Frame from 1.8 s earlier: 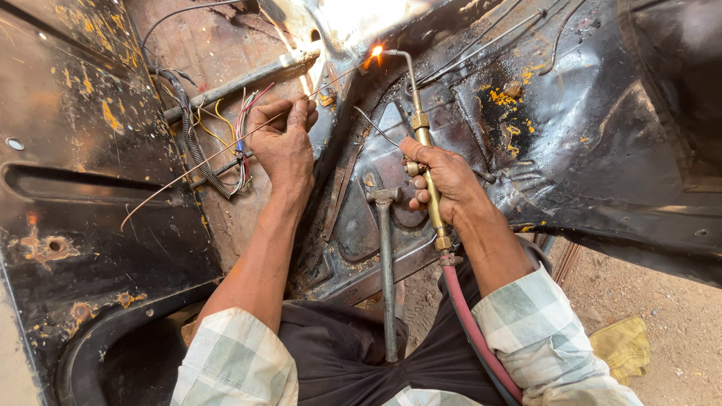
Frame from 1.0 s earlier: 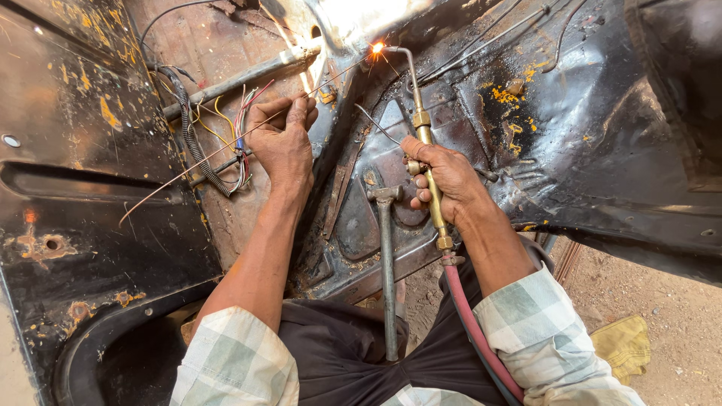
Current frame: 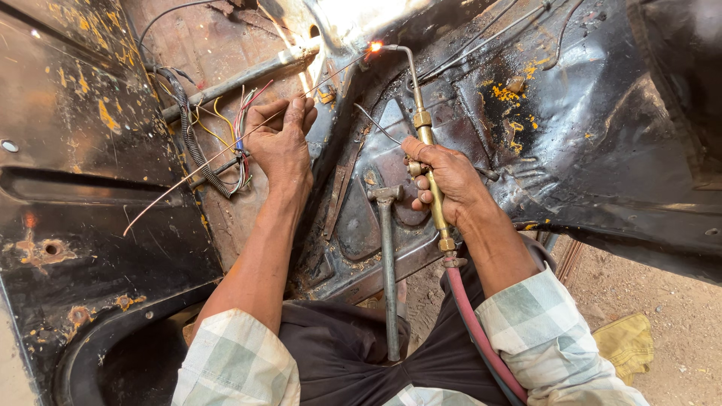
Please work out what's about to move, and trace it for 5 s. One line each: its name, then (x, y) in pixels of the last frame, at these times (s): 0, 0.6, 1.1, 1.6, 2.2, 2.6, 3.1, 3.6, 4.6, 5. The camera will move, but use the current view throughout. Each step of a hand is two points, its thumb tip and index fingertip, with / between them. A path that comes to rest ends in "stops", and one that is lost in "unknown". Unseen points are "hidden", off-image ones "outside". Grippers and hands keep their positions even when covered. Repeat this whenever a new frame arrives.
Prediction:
left hand: (296, 99)/(285, 102) (296, 101)/(285, 104) (300, 100)/(289, 103) (307, 100)/(299, 106) stops

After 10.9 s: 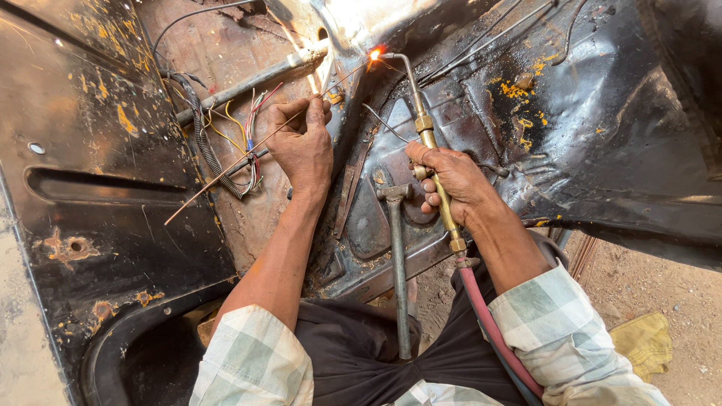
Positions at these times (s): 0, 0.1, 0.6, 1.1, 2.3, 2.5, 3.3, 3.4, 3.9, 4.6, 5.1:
right hand: (411, 147)/(416, 167) (410, 147)/(416, 168) (410, 147)/(415, 167) (409, 148)/(416, 168) (402, 159)/(417, 176) (407, 152)/(418, 169) stops

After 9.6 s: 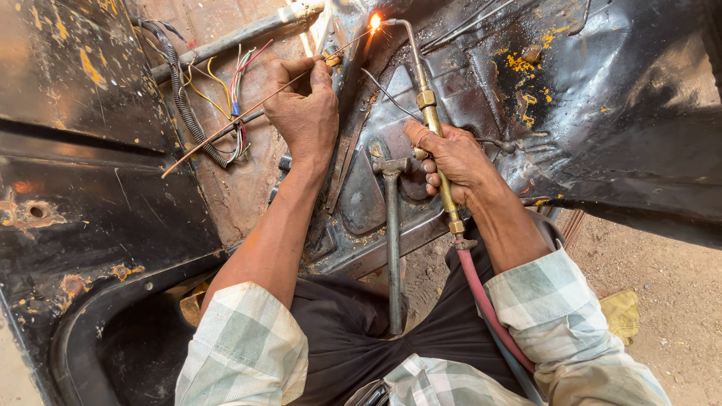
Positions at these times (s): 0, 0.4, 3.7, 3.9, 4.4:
brass gas welding torch with hose: (437, 144) (437, 144) (380, 180) (378, 177) (381, 170)
right hand: (408, 126)/(419, 143) (409, 126)/(420, 143) (389, 145)/(378, 160) (395, 141)/(382, 157) (388, 132)/(379, 149)

